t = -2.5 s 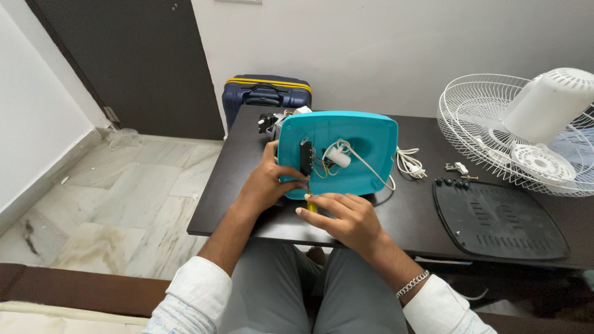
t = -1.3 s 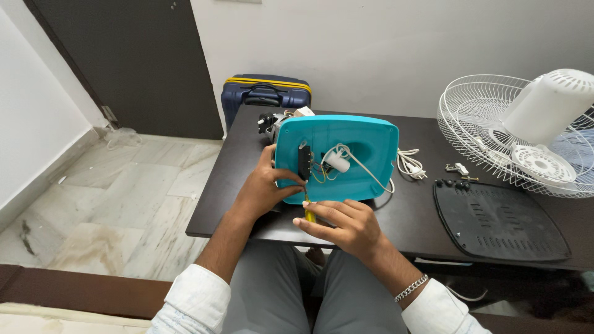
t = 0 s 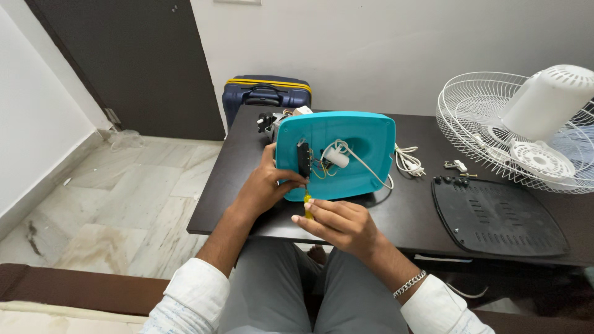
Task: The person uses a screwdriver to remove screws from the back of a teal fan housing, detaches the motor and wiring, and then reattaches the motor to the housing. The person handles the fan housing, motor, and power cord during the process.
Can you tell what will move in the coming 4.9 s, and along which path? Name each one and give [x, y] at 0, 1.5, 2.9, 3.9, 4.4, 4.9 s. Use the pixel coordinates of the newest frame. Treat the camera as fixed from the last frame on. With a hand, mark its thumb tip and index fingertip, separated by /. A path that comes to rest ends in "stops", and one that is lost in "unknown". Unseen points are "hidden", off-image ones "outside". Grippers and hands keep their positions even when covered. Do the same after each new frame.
left hand: [302, 188]/[303, 180] [302, 185]/[303, 178] [306, 189]/[292, 147] [302, 188]/[304, 178] [303, 185]/[304, 178] [305, 186]/[299, 174]
right hand: [305, 218]/[295, 217] [321, 209]/[311, 202] [312, 214]/[309, 207] [315, 221]/[299, 215] [308, 216]/[305, 208] [315, 208]/[315, 202]

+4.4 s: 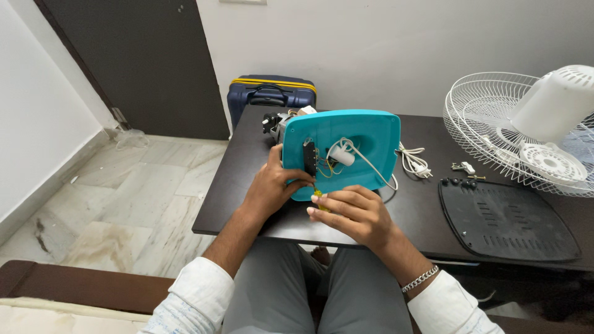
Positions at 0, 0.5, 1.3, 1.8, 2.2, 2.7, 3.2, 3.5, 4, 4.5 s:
teal fan base housing with attached motor: [341, 153] [340, 153] [341, 153] [340, 154] [340, 154] [343, 154] [344, 155] [351, 164] [355, 162] [349, 160]
yellow-handled screwdriver: [318, 195] [319, 193] [319, 191] [318, 196] [319, 195] [317, 199] [340, 195] [350, 209] [352, 202] [345, 207]
left hand: [309, 186]/[309, 179] [310, 186]/[305, 174] [312, 189]/[303, 174] [311, 189]/[302, 176] [312, 190]/[306, 174] [314, 188]/[296, 158] [310, 185]/[286, 133] [305, 185]/[300, 151] [315, 191]/[308, 142] [310, 184]/[306, 141]
right hand: [314, 217]/[311, 209] [320, 209]/[321, 203] [331, 210]/[320, 201] [318, 223]/[316, 213] [327, 214]/[319, 208] [311, 225]/[310, 217] [355, 204]/[343, 202] [365, 218]/[362, 193] [355, 202]/[353, 203] [340, 211]/[344, 199]

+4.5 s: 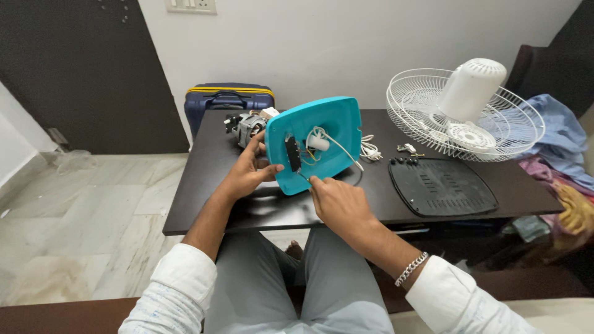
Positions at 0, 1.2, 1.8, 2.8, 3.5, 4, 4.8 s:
yellow-handled screwdriver: [316, 186] [313, 190] [319, 192] [320, 193] [316, 191] [321, 194] [324, 195]
right hand: [311, 189]/[313, 179] [311, 191]/[311, 184] [312, 183]/[300, 190] [312, 182]/[300, 189] [309, 191]/[315, 192] [312, 186]/[315, 178] [318, 185]/[303, 190]

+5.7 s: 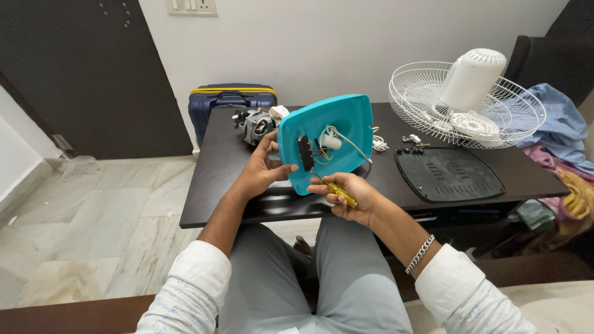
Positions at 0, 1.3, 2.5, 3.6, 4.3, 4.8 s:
yellow-handled screwdriver: [334, 188] [329, 182] [338, 187] [331, 187] [324, 182] [349, 188]
right hand: [328, 178]/[315, 182] [320, 179]/[320, 185] [329, 177]/[324, 176] [323, 176]/[311, 178] [319, 186]/[327, 187] [353, 178]/[346, 174]

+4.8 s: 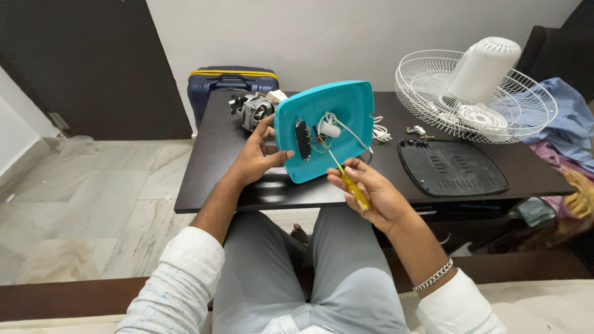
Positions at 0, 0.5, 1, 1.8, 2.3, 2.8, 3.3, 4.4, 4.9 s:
yellow-handled screwdriver: [347, 179] [339, 190] [326, 185] [328, 181] [321, 172] [322, 171] [352, 181] [319, 183] [319, 183]
right hand: [352, 169]/[346, 164] [335, 173]/[329, 181] [321, 170]/[311, 172] [320, 167]/[314, 168] [323, 176]/[327, 177] [321, 180]/[328, 178] [343, 163]/[333, 165] [314, 171]/[306, 173] [315, 168]/[305, 173]

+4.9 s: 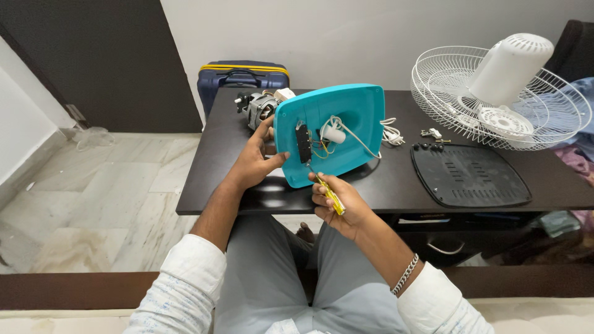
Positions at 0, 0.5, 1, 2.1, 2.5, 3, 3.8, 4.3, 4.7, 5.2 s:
yellow-handled screwdriver: [326, 189] [331, 185] [324, 179] [332, 194] [329, 186] [328, 185] hidden hidden [361, 203] [337, 206]
right hand: [321, 174]/[311, 177] [321, 174]/[317, 184] [325, 182]/[332, 189] [322, 175]/[300, 176] [319, 166]/[300, 169] [317, 167]/[299, 171] [314, 174]/[319, 181] [321, 175]/[328, 178] [352, 182]/[354, 200] [338, 188]/[313, 189]

